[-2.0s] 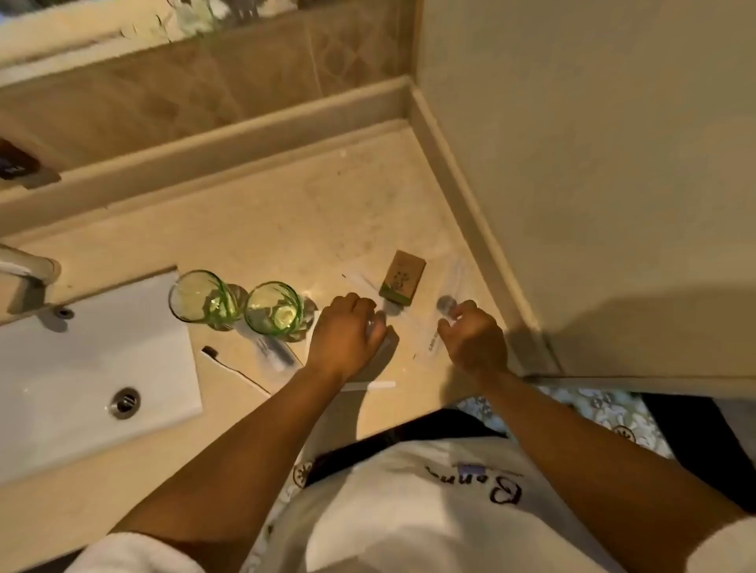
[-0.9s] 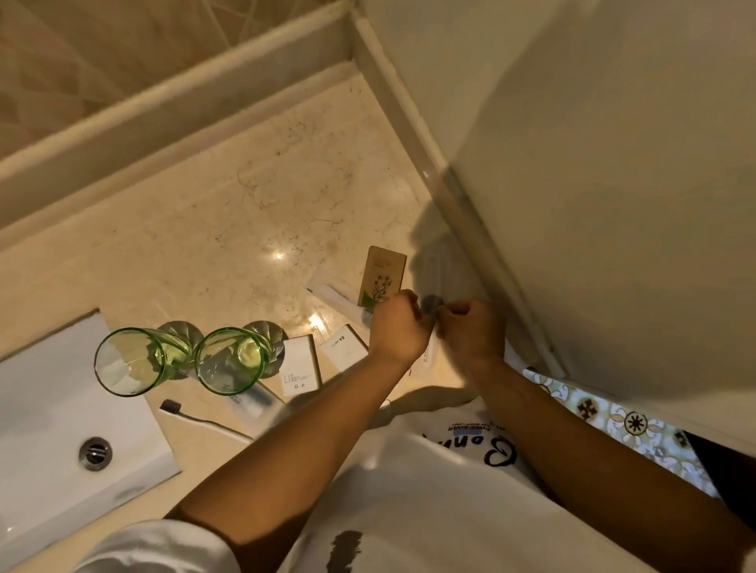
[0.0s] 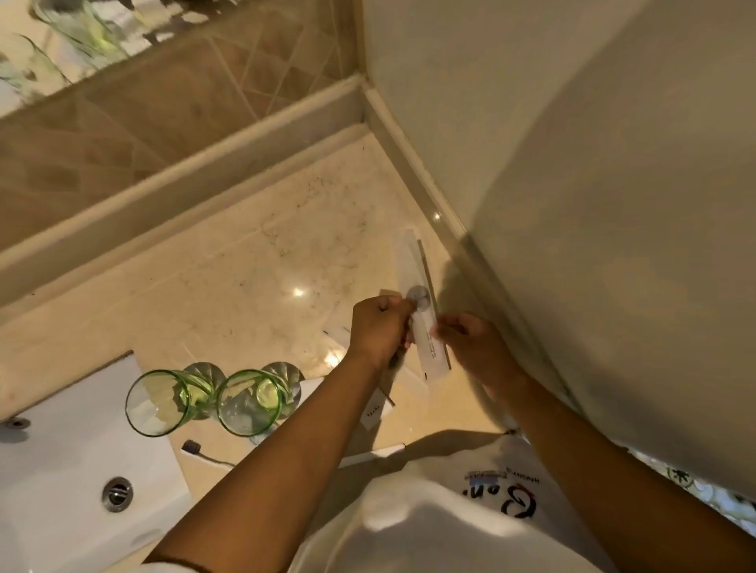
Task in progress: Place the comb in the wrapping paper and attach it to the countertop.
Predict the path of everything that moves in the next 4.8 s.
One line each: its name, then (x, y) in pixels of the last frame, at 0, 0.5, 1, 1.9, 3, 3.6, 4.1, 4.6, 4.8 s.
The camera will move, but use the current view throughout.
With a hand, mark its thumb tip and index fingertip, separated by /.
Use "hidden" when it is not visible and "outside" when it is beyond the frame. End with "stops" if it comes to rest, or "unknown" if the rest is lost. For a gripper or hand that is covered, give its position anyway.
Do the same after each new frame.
wrapped comb with printed text: (422, 305) (362, 199) (377, 171) (389, 179) stops
comb in translucent wrapper: (396, 367) (396, 367) (396, 367) (396, 367) (396, 367) (382, 368) (383, 372) (377, 371) (376, 359)
left hand: (409, 307)/(412, 320) (353, 204)/(352, 206) (369, 174)/(367, 186) (383, 165)/(367, 184) (342, 330)/(326, 312) (352, 347)/(336, 326) (352, 355)/(340, 332) (336, 351)/(323, 324) (328, 334)/(324, 315)
right hand: (435, 327)/(432, 329) (386, 223)/(386, 220) (393, 211)/(395, 216) (407, 222)/(401, 233) (392, 341)/(398, 342) (401, 385)/(410, 367) (403, 379)/(414, 360) (410, 387)/(416, 384) (412, 375)/(416, 375)

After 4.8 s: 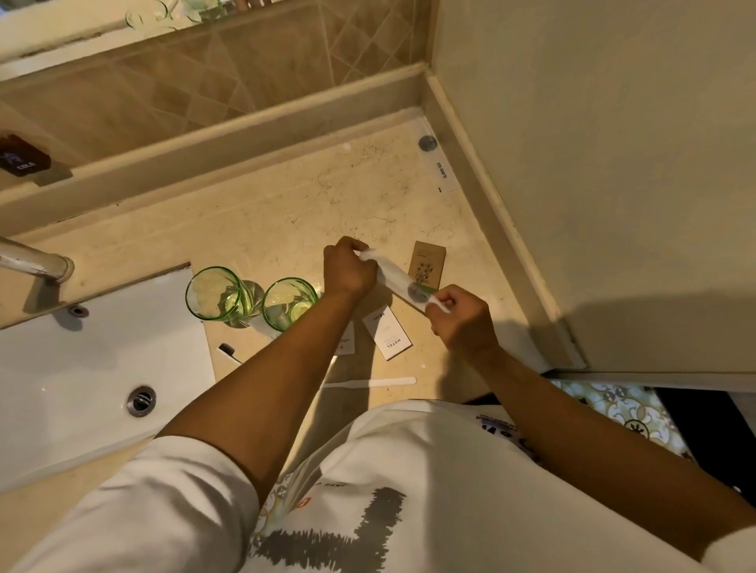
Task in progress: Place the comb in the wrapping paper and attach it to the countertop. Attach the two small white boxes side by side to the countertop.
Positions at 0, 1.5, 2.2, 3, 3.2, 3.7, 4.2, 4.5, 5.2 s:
comb in translucent wrapper: (405, 284) (403, 161) (403, 164) (403, 166) (403, 166) (402, 158) stops
small white HOTEL box: (387, 332) (387, 332) (387, 332) (387, 332) (387, 332) (387, 332) (387, 332) (387, 325) (386, 313)
left hand: (364, 263)/(362, 249) (391, 155)/(389, 166) (405, 155)/(396, 131) (405, 164)/(390, 135) (405, 165)/(389, 135) (398, 203)/(387, 182) (386, 282)/(381, 281) (374, 327)/(364, 320) (380, 323)/(368, 302)
right hand: (433, 307)/(437, 308) (419, 173)/(422, 177) (404, 187)/(415, 177) (406, 189)/(416, 175) (405, 191)/(417, 176) (428, 214)/(431, 203) (421, 284)/(421, 276) (403, 323)/(402, 309) (405, 316)/(401, 302)

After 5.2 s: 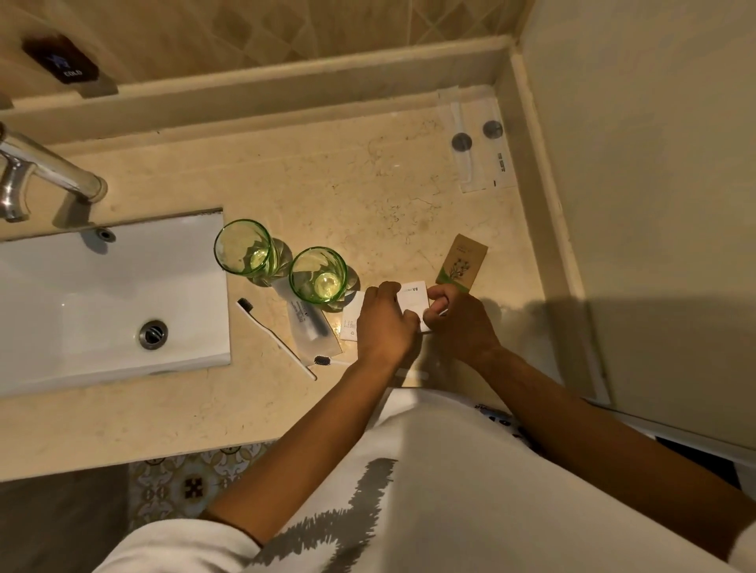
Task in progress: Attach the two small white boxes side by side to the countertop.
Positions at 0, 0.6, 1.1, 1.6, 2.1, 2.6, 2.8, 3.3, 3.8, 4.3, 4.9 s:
small white HOTEL box: (412, 304) (416, 156) (401, 118) (400, 114) (401, 111) (408, 110) stops
small white box with grey stripe: (351, 317) (351, 317) (351, 317) (351, 317) (351, 317) (351, 317) (351, 317) (351, 317) (351, 317) (361, 315) (396, 242)
left hand: (406, 313)/(396, 288) (410, 163)/(400, 139) (387, 121)/(395, 108) (386, 118)/(394, 104) (390, 116)/(395, 104) (397, 116)/(404, 106) (394, 118)/(391, 123) (387, 148)/(390, 141) (361, 331)/(369, 327) (358, 334)/(354, 328) (393, 264)/(387, 236)
right hand: (432, 311)/(430, 295) (434, 173)/(436, 152) (414, 130)/(412, 118) (413, 128)/(411, 110) (413, 125)/(414, 109) (421, 125)/(424, 112) (421, 123)/(426, 112) (424, 183)/(416, 173) (394, 322)/(392, 307) (381, 327)/(380, 318) (412, 257)/(412, 235)

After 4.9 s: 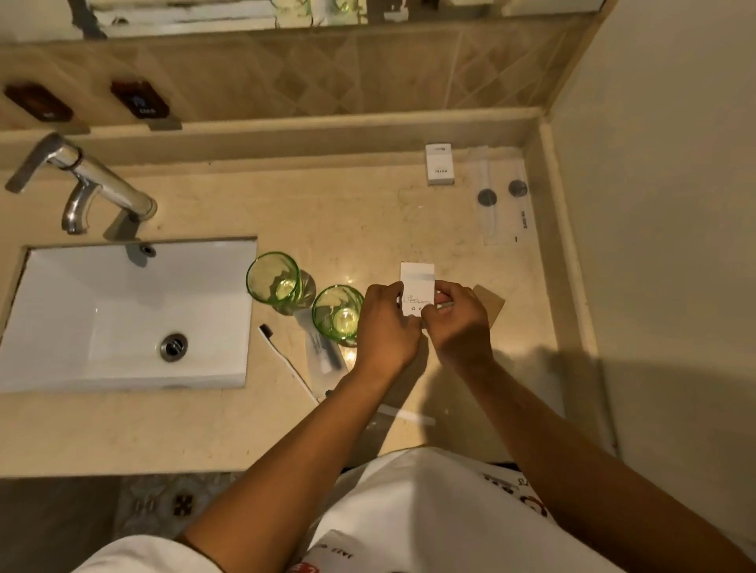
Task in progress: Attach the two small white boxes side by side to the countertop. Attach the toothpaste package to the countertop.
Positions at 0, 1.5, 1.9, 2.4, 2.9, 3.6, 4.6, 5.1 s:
small white box with grey stripe: (417, 289) (403, 173) (406, 174) (411, 167) stops
left hand: (413, 311)/(409, 283) (399, 186)/(393, 156) (404, 193)/(404, 178) (410, 188)/(410, 175) (412, 187)/(414, 167) (403, 197)/(396, 174) (336, 420)/(339, 402) (350, 412)/(355, 392)
right hand: (431, 305)/(433, 284) (418, 185)/(426, 167) (439, 177)/(443, 162) (437, 179)/(443, 162) (436, 179)/(443, 163) (445, 215)/(454, 193) (371, 406)/(378, 397) (371, 404)/(373, 394)

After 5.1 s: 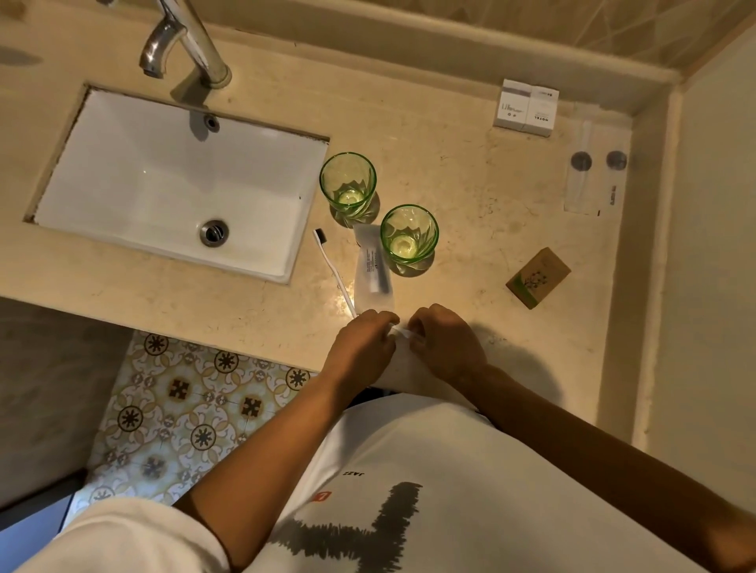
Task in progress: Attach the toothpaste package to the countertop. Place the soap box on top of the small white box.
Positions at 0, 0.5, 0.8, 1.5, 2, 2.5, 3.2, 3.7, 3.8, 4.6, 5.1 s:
translucent toothpaste package: (373, 269) (370, 261) (367, 262) (354, 279) (424, 152) (478, 103) (454, 116) (455, 118) (454, 118) (449, 112) (449, 112)
left hand: (390, 334)/(397, 317) (366, 279)/(359, 266) (363, 277)/(367, 286) (348, 286)/(356, 284) (417, 145)/(419, 152) (467, 105)/(461, 108) (453, 106)/(441, 101) (443, 139)/(449, 103) (442, 138)/(450, 104) (472, 136)/(475, 120) (551, 243)/(531, 242)
right hand: (412, 332)/(414, 324) (377, 282)/(387, 277) (376, 280)/(381, 281) (365, 295)/(367, 293) (423, 165)/(420, 153) (482, 107)/(483, 107) (464, 108)/(472, 112) (456, 134)/(469, 113) (457, 133)/(469, 111) (499, 149)/(509, 137) (581, 268)/(584, 250)

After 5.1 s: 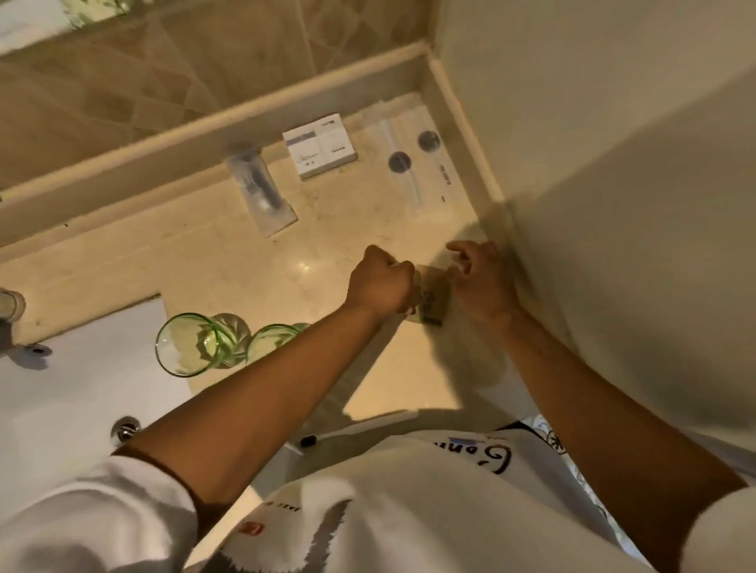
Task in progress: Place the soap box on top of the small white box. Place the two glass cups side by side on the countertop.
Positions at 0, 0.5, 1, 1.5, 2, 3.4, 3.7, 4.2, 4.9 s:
brown soap box: (430, 294) (427, 303) (362, 206) (310, 134) (310, 128) (307, 135) stops
left hand: (407, 278)/(395, 276) (412, 331)/(422, 324) (346, 232)/(335, 225) (297, 163)/(285, 143) (296, 154)/(286, 136) (251, 350)/(254, 336) (236, 446)/(237, 429) (155, 439)/(158, 422) (148, 365)/(150, 345)
right hand: (453, 269)/(447, 248) (443, 288)/(442, 274) (387, 205)/(391, 188) (339, 144)/(342, 128) (335, 135)/(338, 123) (350, 309)/(337, 294) (322, 354)/(308, 339) (232, 369)/(220, 346) (185, 351)/(212, 333)

